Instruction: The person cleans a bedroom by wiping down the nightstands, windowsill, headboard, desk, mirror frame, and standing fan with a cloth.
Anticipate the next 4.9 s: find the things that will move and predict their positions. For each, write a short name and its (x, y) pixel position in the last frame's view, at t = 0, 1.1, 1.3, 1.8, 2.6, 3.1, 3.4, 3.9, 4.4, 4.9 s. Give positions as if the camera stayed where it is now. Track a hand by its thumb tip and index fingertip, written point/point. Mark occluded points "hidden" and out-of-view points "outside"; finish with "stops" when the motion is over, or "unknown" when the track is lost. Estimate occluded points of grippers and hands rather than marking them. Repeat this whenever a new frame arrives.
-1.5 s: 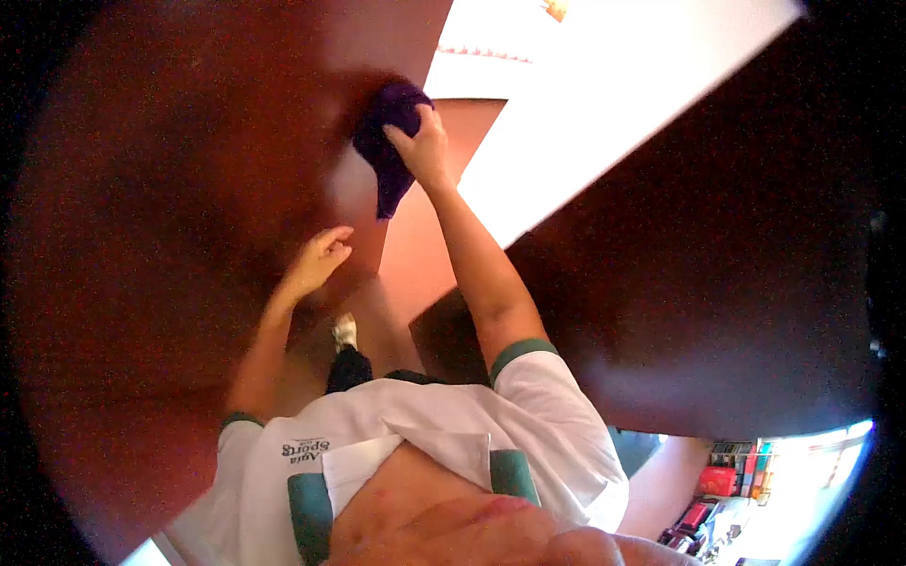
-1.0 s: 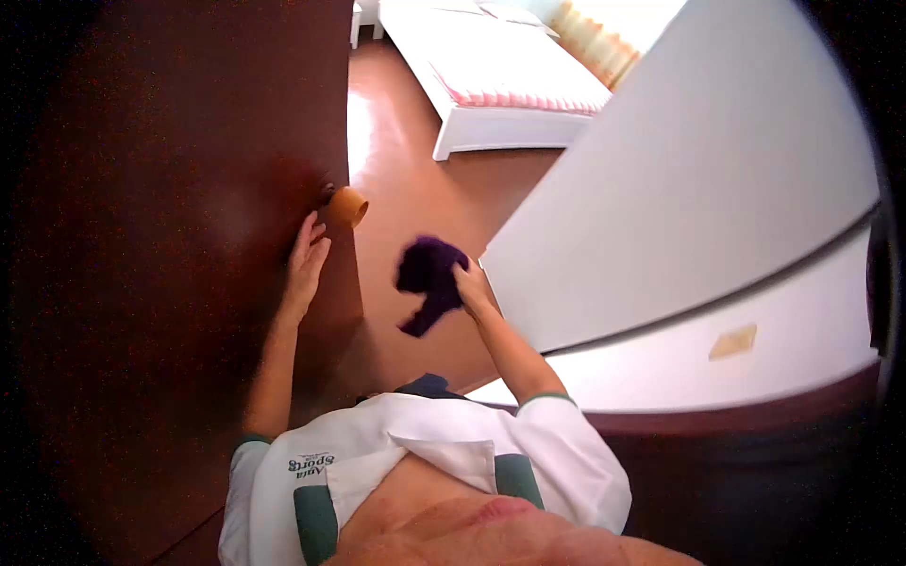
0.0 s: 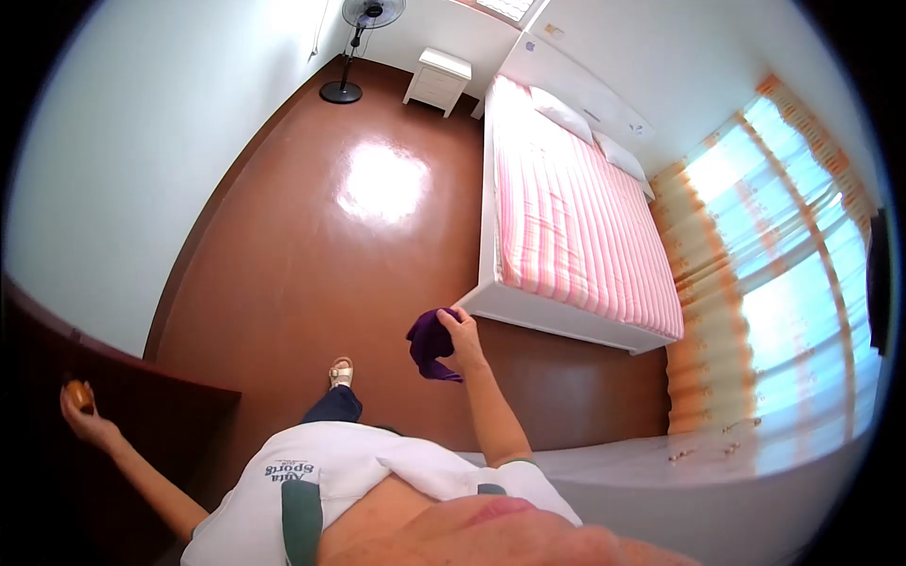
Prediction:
purple cleaning cloth: (432, 342) (463, 123) (459, 112) (474, 99) (468, 61) (428, 53) (461, 62) (424, 39) (478, 1) (521, 28)
dark wooden door: (113, 432) (449, 4) hidden hidden hidden hidden hidden hidden hidden hidden
left hand: (65, 395)/(64, 384) (499, 18)/(524, 20) (473, 5)/(503, 14) outside (407, 53)/(409, 55) (418, 46)/(418, 49) (424, 56)/(417, 54) (425, 48)/(423, 53) (447, 26)/(447, 28) (472, 3)/(473, 2)
right hand: (441, 311)/(439, 315) (471, 113)/(468, 120) (463, 101)/(462, 108) (484, 91)/(479, 95) (473, 58)/(473, 60) (427, 53)/(427, 53) (461, 62)/(463, 63) (428, 38)/(426, 40) (469, 1)/(468, 3) (518, 30)/(520, 32)

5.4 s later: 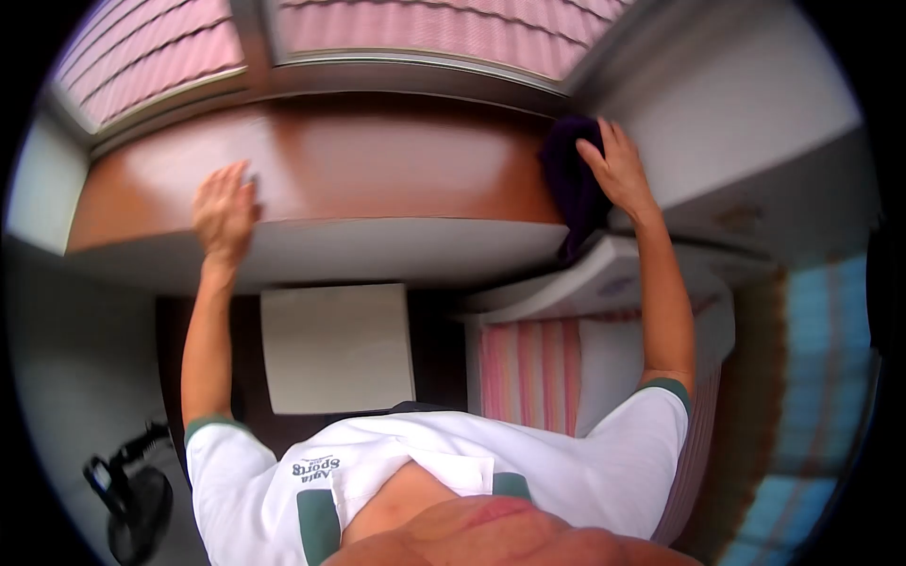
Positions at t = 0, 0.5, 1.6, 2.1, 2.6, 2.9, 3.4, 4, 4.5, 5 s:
purple cleaning cloth: (573, 173) (223, 153) (466, 246) (660, 241) (732, 234) (735, 243) (693, 253) (588, 304) (617, 280) (529, 412)
left hand: (245, 184)/(241, 160) (168, 238)/(157, 223) (107, 254)/(86, 233) (656, 292)/(674, 274) (623, 259)/(644, 234) (606, 251)/(623, 226) (601, 247)/(620, 219) (626, 243)/(640, 223) (635, 244)/(658, 231) (641, 222)/(656, 202)
right hand: (586, 143)/(601, 123) (203, 168)/(219, 121) (487, 266)/(501, 217) (663, 243)/(677, 235) (745, 230)/(748, 232) (732, 242)/(735, 249) (694, 260)/(700, 259) (604, 301)/(585, 297) (627, 268)/(618, 274) (543, 404)/(541, 386)

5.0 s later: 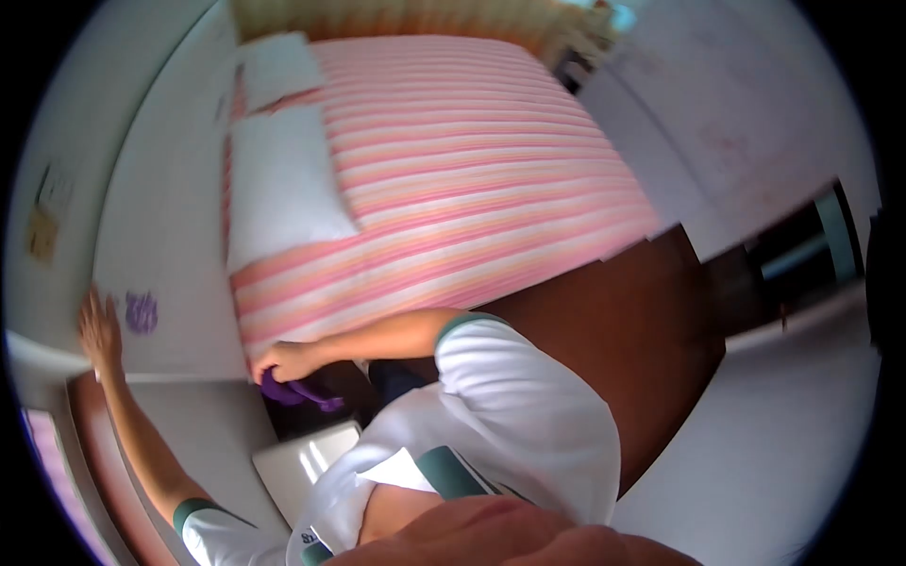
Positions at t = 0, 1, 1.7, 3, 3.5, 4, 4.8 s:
purple cleaning cloth: (293, 389) (675, 325) (719, 246) (684, 122) (640, 91) (584, 50) (525, 21)
left hand: (105, 300)/(90, 283) (674, 335)/(677, 326) (724, 228)/(726, 239) (672, 125)/(663, 122) (638, 89)/(634, 89) (583, 47)/(579, 48) (523, 18)/(521, 19)
right hand: (280, 377)/(262, 384) (689, 326)/(691, 312) (712, 251)/(711, 250) (687, 116)/(683, 117) (642, 87)/(638, 84) (596, 46)/(593, 44) outside

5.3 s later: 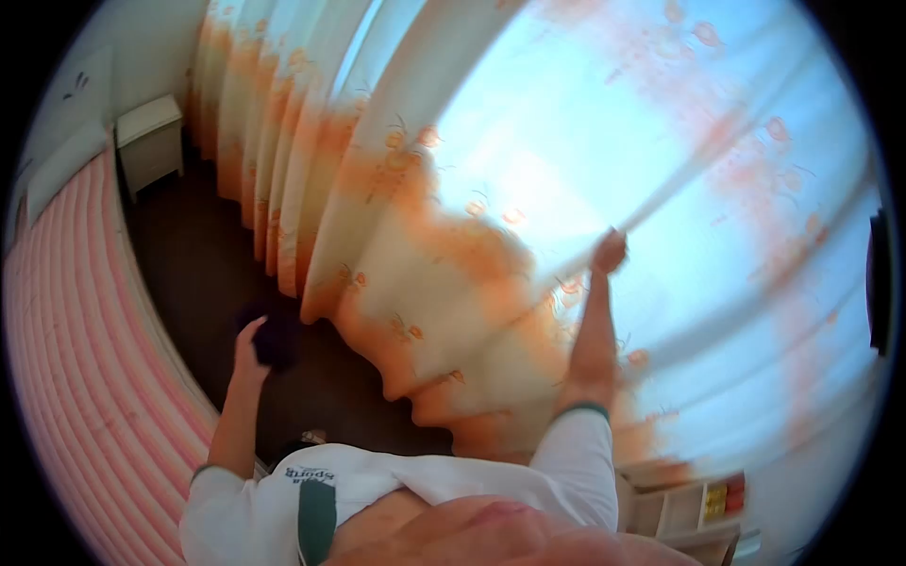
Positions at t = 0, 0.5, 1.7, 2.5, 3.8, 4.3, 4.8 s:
purple cleaning cloth: (275, 341) (342, 282) (189, 277) (143, 182) (166, 131) (181, 113) (138, 120)
cream and orange floral curtain: (595, 241) (624, 299) hidden hidden hidden hidden hidden
cream and orange floral curtain: (276, 127) (276, 127) (276, 127) (249, 79) (217, 66) stops
left hand: (258, 319)/(268, 315) (336, 267)/(346, 269) (177, 273)/(181, 270) (135, 182)/(138, 179) (164, 135)/(167, 133) (183, 117)/(186, 115) (139, 119)/(136, 119)
right hand: (608, 226)/(615, 232) (679, 418)/(683, 421) (303, 127)/(336, 112) (233, 48)/(246, 38) (244, 41)/(248, 38) (241, 43)/(245, 40) (232, 42)/(236, 38)

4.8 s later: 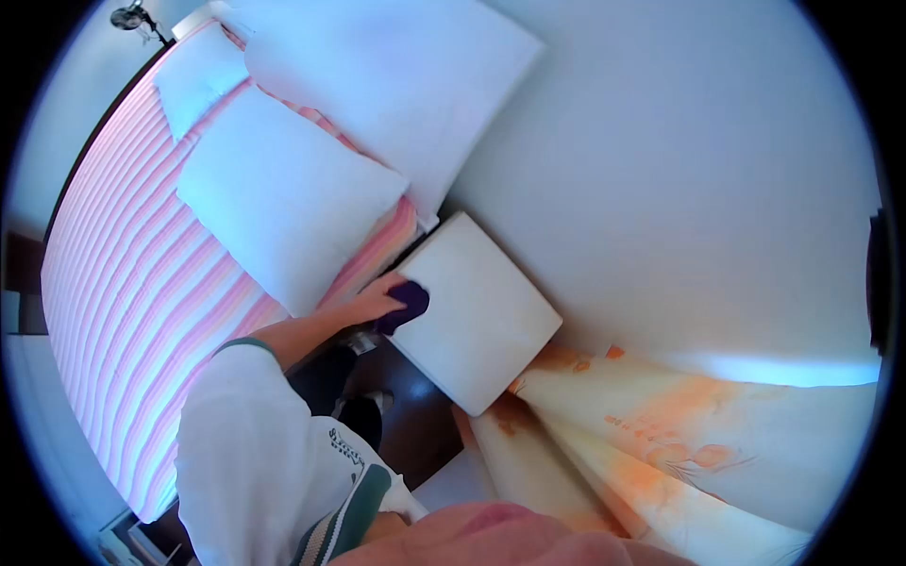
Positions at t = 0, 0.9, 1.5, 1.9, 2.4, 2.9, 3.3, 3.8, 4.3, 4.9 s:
purple cleaning cloth: (402, 304) outside (389, 164) outside (413, 211) (169, 394) (160, 543) outside hidden hidden
left hand: (403, 306)/(410, 286) outside (403, 153)/(378, 138) outside (411, 203)/(410, 182) (129, 377)/(148, 351) (155, 561)/(157, 555) unknown
right hand: (675, 511)/(689, 509) (450, 134)/(479, 120) (466, 95)/(482, 57) (459, 90)/(478, 56) (456, 83)/(469, 48) (213, 218)/(225, 195) (144, 529)/(147, 522) unknown

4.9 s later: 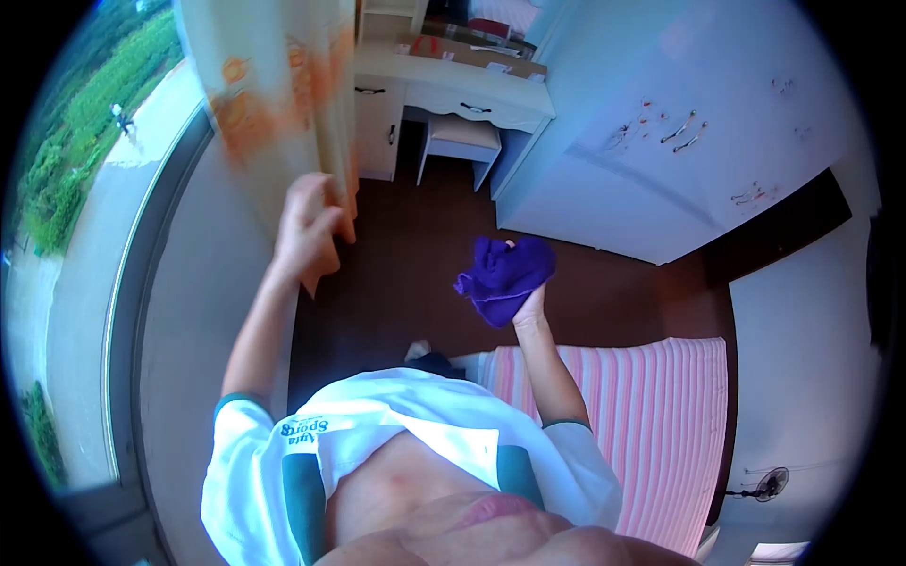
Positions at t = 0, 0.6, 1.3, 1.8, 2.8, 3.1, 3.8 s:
purple cleaning cloth: (505, 277) (550, 97) (510, 88) (526, 94) (447, 39) (435, 47) (391, 22)
cream and orange floral curtain: (283, 99) (207, 117) stops
long cardboard box with red booklet: (471, 57) (471, 57) (474, 48) (475, 63) (438, 69) (437, 65) (423, 64)
left hand: (334, 212)/(326, 182) (381, 119)/(379, 113) (473, 50)/(479, 36) (463, 57)/(469, 51) (424, 48)/(427, 44) stops
right hand: (542, 254)/(515, 242) (561, 87)/(550, 86) (498, 94)/(502, 81) (514, 98)/(518, 88) (440, 42)/(441, 35) (436, 49)/(427, 46) (388, 27)/(388, 27)

